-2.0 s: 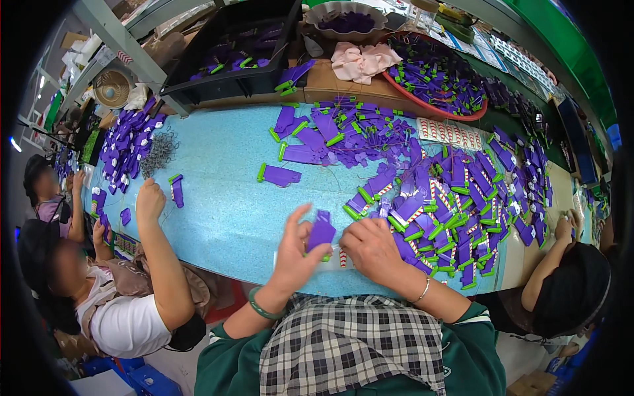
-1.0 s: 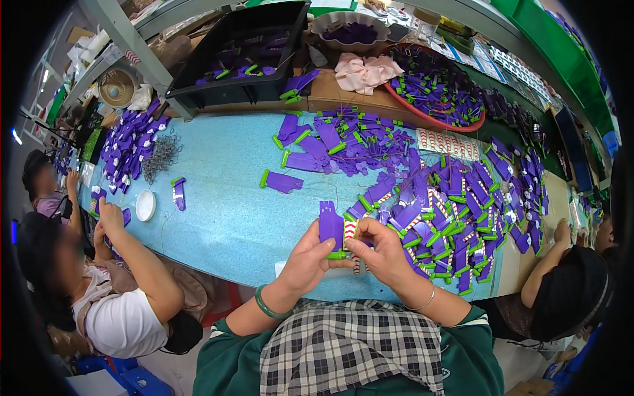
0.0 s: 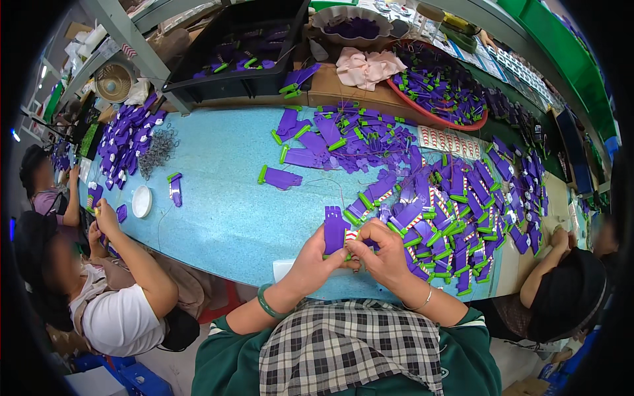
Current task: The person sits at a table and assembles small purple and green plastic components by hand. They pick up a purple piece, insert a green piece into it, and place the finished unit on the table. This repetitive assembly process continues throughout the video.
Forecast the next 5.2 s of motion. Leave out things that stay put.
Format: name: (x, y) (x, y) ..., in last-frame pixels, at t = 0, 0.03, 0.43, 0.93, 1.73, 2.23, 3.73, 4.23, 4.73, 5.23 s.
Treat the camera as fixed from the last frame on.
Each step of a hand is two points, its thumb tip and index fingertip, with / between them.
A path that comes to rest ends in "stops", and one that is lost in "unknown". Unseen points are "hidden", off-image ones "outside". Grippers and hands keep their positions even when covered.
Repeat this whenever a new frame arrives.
purple plastic body with green end: (335, 233) (336, 234) (341, 243) (352, 258) (352, 260) (352, 255) (373, 227) (369, 256) (342, 251) (277, 214)
red and white striped sticker: (351, 237) (352, 237) (355, 246) (341, 265) (353, 255) (360, 248) (385, 223) (368, 252) (331, 235) (289, 214)
small purple part with green tip: hidden hidden hidden hidden hidden hidden (347, 226) (353, 251) hidden hidden
left hand: (347, 251)/(350, 226) (347, 252)/(351, 228) (349, 257)/(356, 243) (353, 248)/(360, 275) (341, 264)/(345, 270) (341, 259)/(345, 256) (347, 234)/(346, 220) (348, 253)/(352, 243) (347, 259)/(350, 251) (282, 209)/(283, 200)
right hand: (348, 244)/(358, 244) (348, 244)/(360, 244) (350, 250)/(365, 246) (343, 255)/(339, 248) (348, 241)/(357, 251) (367, 268)/(370, 273) (377, 241)/(373, 221) (369, 260)/(361, 246) (355, 258)/(355, 246) (374, 161)/(375, 156)

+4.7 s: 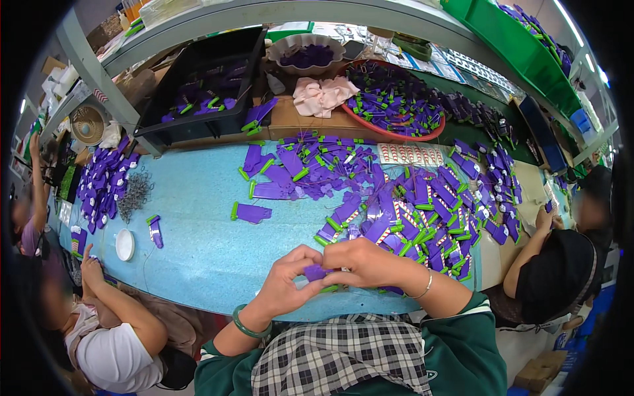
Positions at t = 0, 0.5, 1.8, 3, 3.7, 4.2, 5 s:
purple plastic body with green end: (317, 274) (252, 247) (320, 268) hidden hidden hidden hidden
purple plastic body with green end: (252, 213) (252, 213) (252, 213) (227, 261) (298, 267) (300, 265) (309, 257)
red and white striped sticker: (305, 261) (262, 246) hidden hidden hidden hidden hidden
red and white striped sticker: (333, 284) (333, 284) (333, 284) (330, 283) (320, 271) (318, 262) (323, 259)
left hand: (323, 281)/(325, 273) (255, 243)/(256, 234) (327, 272)/(322, 269) (227, 253)/(236, 246) (312, 271)/(314, 267) (311, 265)/(313, 255) (314, 272)/(316, 243)
right hand: (330, 279)/(328, 268) (339, 185)/(340, 179) (325, 264)/(330, 257) (334, 278)/(331, 274) (333, 272)/(335, 268) (323, 268)/(327, 263) (324, 268)/(330, 263)

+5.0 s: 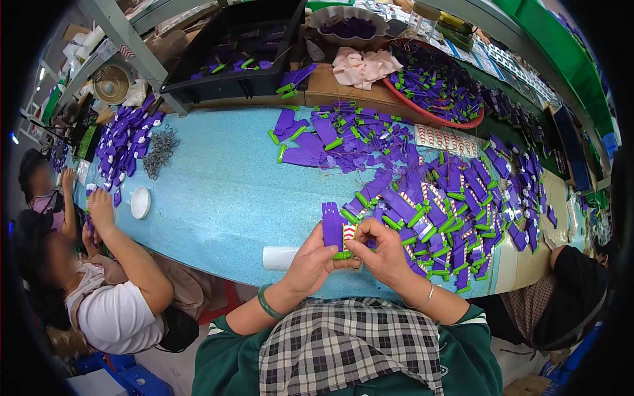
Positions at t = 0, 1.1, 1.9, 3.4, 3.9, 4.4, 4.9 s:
purple plastic body with green end: (333, 231) (351, 259) (350, 264) (382, 218) (375, 227) (394, 218) (372, 226)
red and white striped sticker: (349, 234) (340, 268) (366, 263) (400, 213) (392, 223) (414, 214) (394, 236)
small purple part with green tip: hidden hidden hidden hidden hidden (367, 139) (351, 217)
left hand: (337, 247)/(343, 217) (358, 251)/(350, 277) (338, 264)/(344, 272) (359, 214)/(357, 212) (366, 138)/(361, 134) (361, 145)/(361, 142) (347, 218)/(349, 210)
right hand: (347, 244)/(354, 240) (344, 258)/(339, 249) (345, 241)/(355, 253) (378, 225)/(379, 204) (382, 238)/(375, 214) (398, 231)/(397, 203) (384, 236)/(380, 214)

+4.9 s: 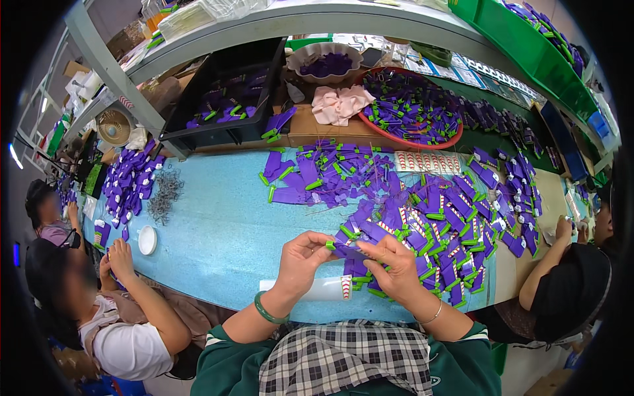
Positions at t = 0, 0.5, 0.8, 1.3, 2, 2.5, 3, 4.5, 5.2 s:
purple plastic body with green end: (357, 253) (361, 282) (318, 268) (294, 255) (283, 253) (311, 264) (324, 269) (339, 279) (378, 234)
red and white striped sticker: (374, 262) (361, 281) (323, 264) (309, 259) (291, 252) hidden hidden hidden hidden
small purple part with green tip: (335, 247) (346, 283) hidden hidden hidden hidden hidden hidden hidden
small purple plastic insert: hidden hidden hidden hidden (333, 217) (319, 256) hidden hidden hidden
left hand: (331, 249)/(333, 241) (340, 281)/(342, 275) (326, 276)/(327, 268) (299, 261)/(297, 258) (281, 242)/(286, 239) (317, 255)/(317, 252) (328, 259)/(333, 257) (345, 279)/(349, 278) (279, 198)/(281, 190)
right hand: (368, 262)/(359, 243) (367, 286)/(349, 275) (337, 283)/(328, 258) (343, 222)/(347, 218) (337, 216)/(328, 213) (326, 261)/(325, 254) (330, 264)/(330, 253) (339, 272)/(347, 268) (358, 278)/(359, 269)

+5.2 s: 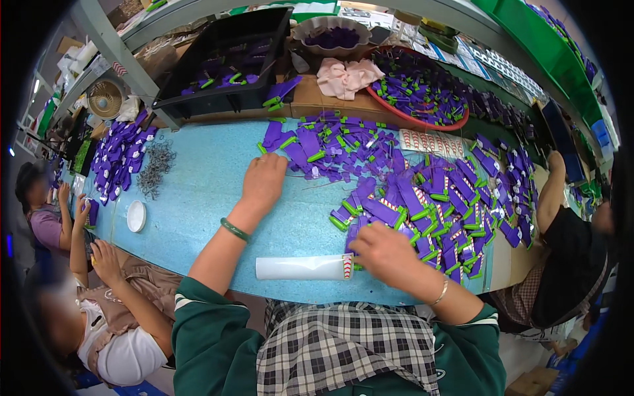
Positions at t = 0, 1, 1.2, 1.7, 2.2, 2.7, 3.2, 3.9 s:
purple plastic body with green end: hidden (316, 248) (323, 253) (319, 235) (322, 236) (323, 239) (323, 239) (329, 248)
red and white striped sticker: (348, 266) (338, 255) (339, 254) (337, 237) (338, 237) (341, 241) (340, 242) (346, 248)
left hand: (277, 171)/(279, 162) (324, 256)/(330, 249) (336, 261)/(336, 259) (324, 245)/(328, 223) (326, 251)/(333, 223) (331, 260)/(336, 228) (335, 260)/(338, 232) (339, 257)/(345, 246)
right hand: (359, 258)/(361, 248) (346, 259)/(349, 255) (345, 250)/(347, 241) (337, 248)/(341, 244) (336, 249)/(342, 247) (338, 251)/(345, 249) (338, 251)/(345, 249) (340, 255)/(350, 244)

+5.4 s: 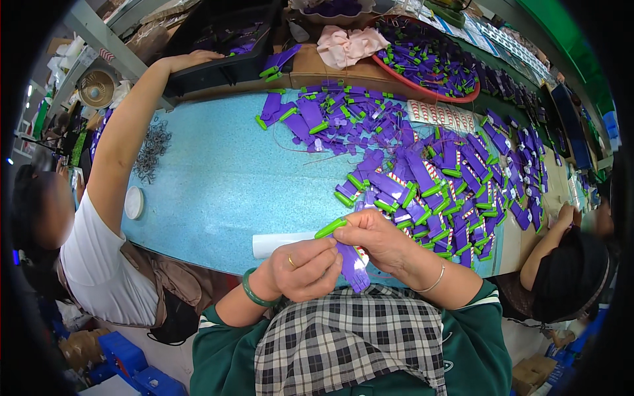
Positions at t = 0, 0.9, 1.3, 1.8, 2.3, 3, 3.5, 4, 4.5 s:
purple plastic body with green end: (348, 257) (341, 226) (361, 213) (382, 207) (377, 219) (379, 179) (343, 198) (338, 204) (354, 229)
red and white striped sticker: (362, 254) (355, 225) (373, 212) (397, 204) (389, 219) (392, 177) (355, 194) (350, 199) (356, 221)
small purple part with green tip: hidden hidden hidden hidden hidden (331, 161) (329, 207) (314, 205) (330, 232)
left hand: (330, 256)/(336, 262) (339, 228)/(335, 224) (357, 218)/(355, 214) (338, 126)/(336, 123) (341, 131)/(338, 126) (324, 163)/(321, 149) (325, 210)/(323, 198) (309, 206)/(305, 193) (328, 235)/(330, 225)
right hand: (333, 231)/(342, 247) (357, 241)/(351, 216) (359, 222)/(362, 206) (388, 221)/(385, 189) (386, 237)/(377, 210) (382, 198)/(385, 169) (345, 206)/(355, 195) (354, 211)/(347, 190) (367, 239)/(348, 224)

